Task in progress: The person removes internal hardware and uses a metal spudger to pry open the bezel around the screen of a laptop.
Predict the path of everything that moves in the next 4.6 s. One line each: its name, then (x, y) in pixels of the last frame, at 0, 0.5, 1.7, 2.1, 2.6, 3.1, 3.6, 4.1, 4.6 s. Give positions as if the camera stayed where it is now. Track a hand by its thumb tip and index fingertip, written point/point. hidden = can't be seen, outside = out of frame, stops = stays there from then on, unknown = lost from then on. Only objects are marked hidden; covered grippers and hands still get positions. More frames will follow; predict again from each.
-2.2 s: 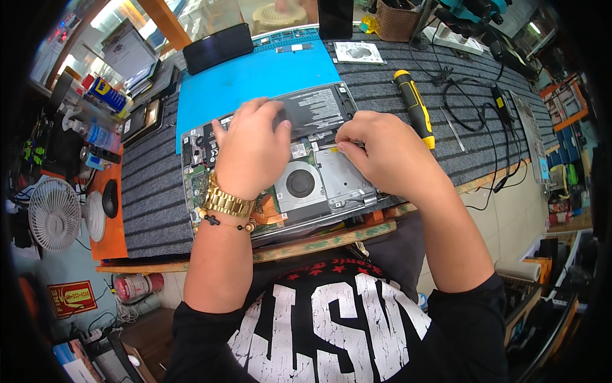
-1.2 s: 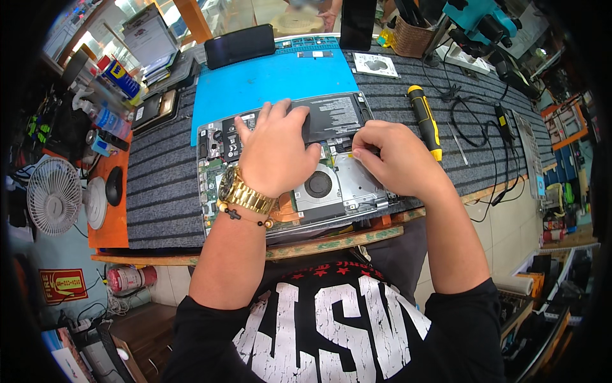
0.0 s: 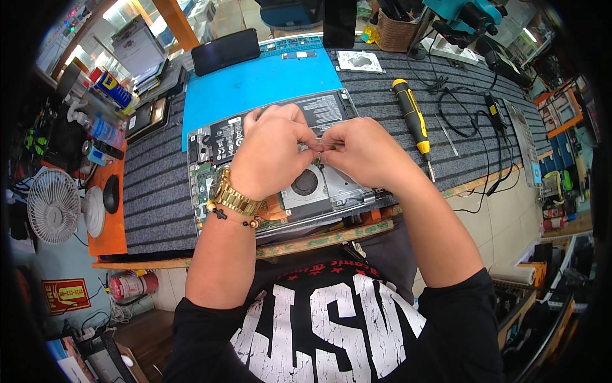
metal tweezers: hidden hidden (347, 151) (373, 160) (367, 170) (360, 180) (355, 190) (365, 185) (367, 184)
thin white antenna cable: (320, 146) (320, 149) (332, 159) (346, 181) (342, 178) (338, 175) (339, 170) (366, 171) (368, 167)
left hand: (312, 153)/(310, 149) (306, 154)/(305, 152) (306, 148)/(304, 146) (331, 195)/(330, 187) (332, 198)/(316, 193) (338, 182)/(327, 179) (337, 187)/(336, 185) (310, 157)/(314, 147) (340, 189)/(333, 184)
right hand: (328, 156)/(331, 153) (331, 161)/(336, 157) (347, 162)/(354, 158) (362, 176)/(365, 172) (367, 185)/(370, 172) (366, 178)/(367, 170) (339, 200)/(349, 196) (348, 194)/(357, 194) (351, 194)/(358, 193)

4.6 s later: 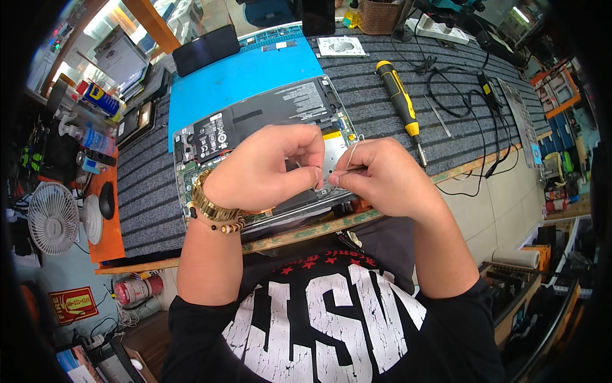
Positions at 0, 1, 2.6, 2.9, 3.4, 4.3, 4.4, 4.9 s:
laptop base with exposed motherboard: (272, 151) (272, 151) (272, 151) (272, 151) (272, 151) (262, 146) (257, 140) (239, 144)
metal tweezers: (352, 170) (351, 166) (445, 96) hidden hidden (449, 110) stops
thin white antenna cable: (352, 153) (354, 148) hidden hidden hidden hidden hidden (321, 164)
left hand: (322, 177)/(314, 173) (317, 183)/(309, 178) (327, 128)/(339, 135) (144, 115)/(210, 89) (196, 245)/(187, 235) (179, 174)/(179, 166) (164, 183)/(170, 167) (135, 263)/(141, 195)
right hand: (335, 182)/(343, 181) (337, 174)/(341, 172) (426, 104)/(430, 97) (453, 94)/(461, 80) (384, 180)/(379, 169) (365, 117)/(361, 114) (373, 120)/(366, 110) (390, 147)/(392, 108)

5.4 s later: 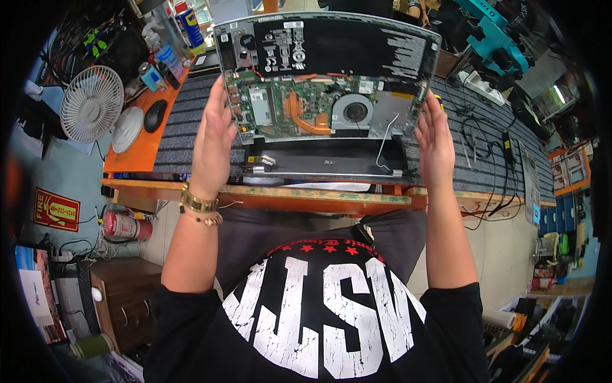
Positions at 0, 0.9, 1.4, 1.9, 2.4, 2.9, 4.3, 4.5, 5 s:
laptop base with exposed motherboard: (323, 81) (399, 125) (503, 180) (537, 193) (532, 190) (530, 187) (529, 167) stops
laptop screen assembly: (327, 155) (327, 155) (327, 155) (327, 155) (327, 155) (327, 155) (327, 155) (327, 155) (330, 125)
flat metal spudger: (465, 147) (465, 147) (465, 147) (465, 147) (465, 147) (465, 147) hidden hidden (417, 127)
left hand: (199, 109)/(223, 79) (234, 62)/(289, 64) (389, 235)/(417, 195) (470, 347)/(491, 331) (272, 165)/(277, 150) (230, 151)/(236, 147) (236, 118)/(238, 125) (255, 115)/(248, 125) (270, 102)/(255, 119)
right hand: (444, 112)/(429, 95) (491, 146)/(472, 124) (532, 241)/(527, 217) (553, 232)/(551, 220) (544, 224)/(540, 223) (536, 220)/(534, 215) (462, 152)/(464, 153) (469, 150)/(469, 150) (422, 119)/(418, 125)

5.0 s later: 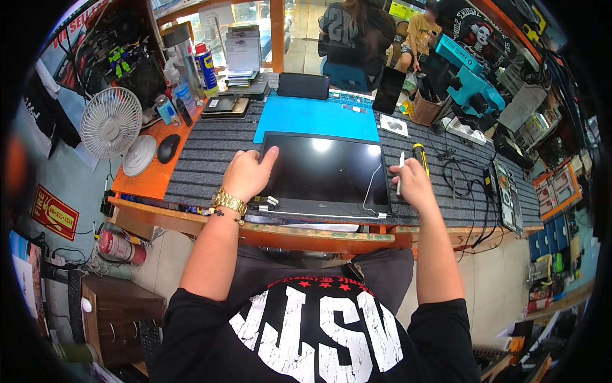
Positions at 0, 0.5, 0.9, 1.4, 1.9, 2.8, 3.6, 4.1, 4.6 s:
laptop screen assembly: (325, 174) (324, 144) (334, 150) (327, 146) stops
flat metal spudger: (401, 172) (414, 159) (429, 178) (469, 165) (471, 141) (466, 142) (468, 145) (454, 152) (461, 143)
left hand: (274, 150)/(259, 164) (262, 129)/(248, 124) (288, 108)/(265, 89) (423, 159)/(415, 139) (415, 154)/(412, 143) stops
right hand: (405, 165)/(401, 171) (411, 158)/(404, 160) (428, 177)/(424, 176) (459, 166)/(458, 156) (453, 140)/(452, 134) (451, 143)/(449, 135) (444, 146)/(446, 140) (438, 155)/(442, 150) (439, 144)/(441, 137)

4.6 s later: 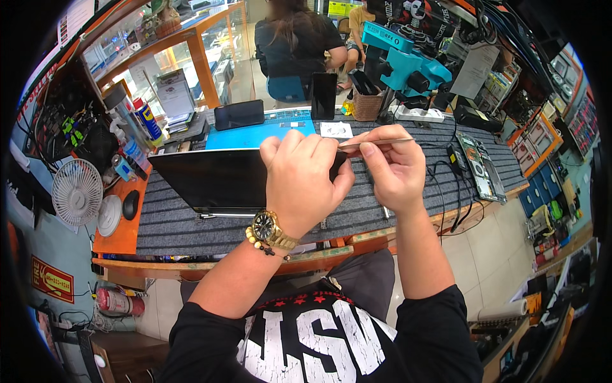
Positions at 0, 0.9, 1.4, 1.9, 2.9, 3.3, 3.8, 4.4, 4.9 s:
flat metal spudger: (377, 143) (380, 139) (382, 138) (377, 137) (356, 159) (371, 150) (381, 147) (382, 163) (378, 162)
right hand: (365, 146)/(365, 138) (378, 140)/(375, 133) (377, 141)/(375, 135) (376, 137)/(371, 136) (367, 160)/(360, 155) (365, 154)/(359, 150) (371, 153)/(363, 151) (369, 164)/(369, 158) (372, 164)/(370, 157)

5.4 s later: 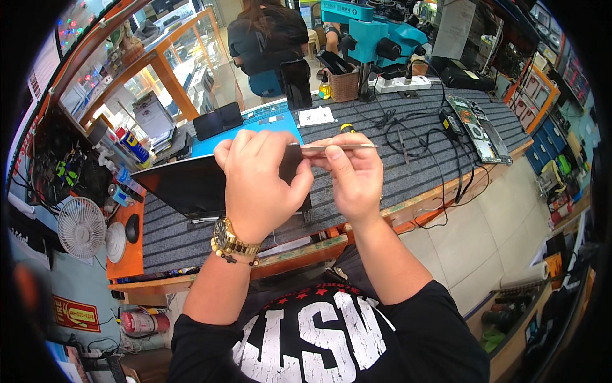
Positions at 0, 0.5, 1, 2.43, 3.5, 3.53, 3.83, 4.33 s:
flat metal spudger: (338, 147) (337, 144) (338, 156) (331, 171) (334, 168) (334, 171) (324, 169) (337, 143)
left hand: (302, 163)/(295, 149) (301, 163)/(296, 151) (301, 164)/(295, 151) (299, 165)/(295, 150) (288, 168)/(298, 145) (288, 168)/(298, 146) (287, 169)/(297, 146) (264, 176)/(263, 147)
right hand: (332, 149)/(329, 141) (327, 148)/(321, 141) (326, 158)/(321, 148) (313, 164)/(317, 156) (319, 165)/(318, 156) (319, 166)/(319, 157) (317, 167)/(319, 160) (322, 147)/(314, 139)

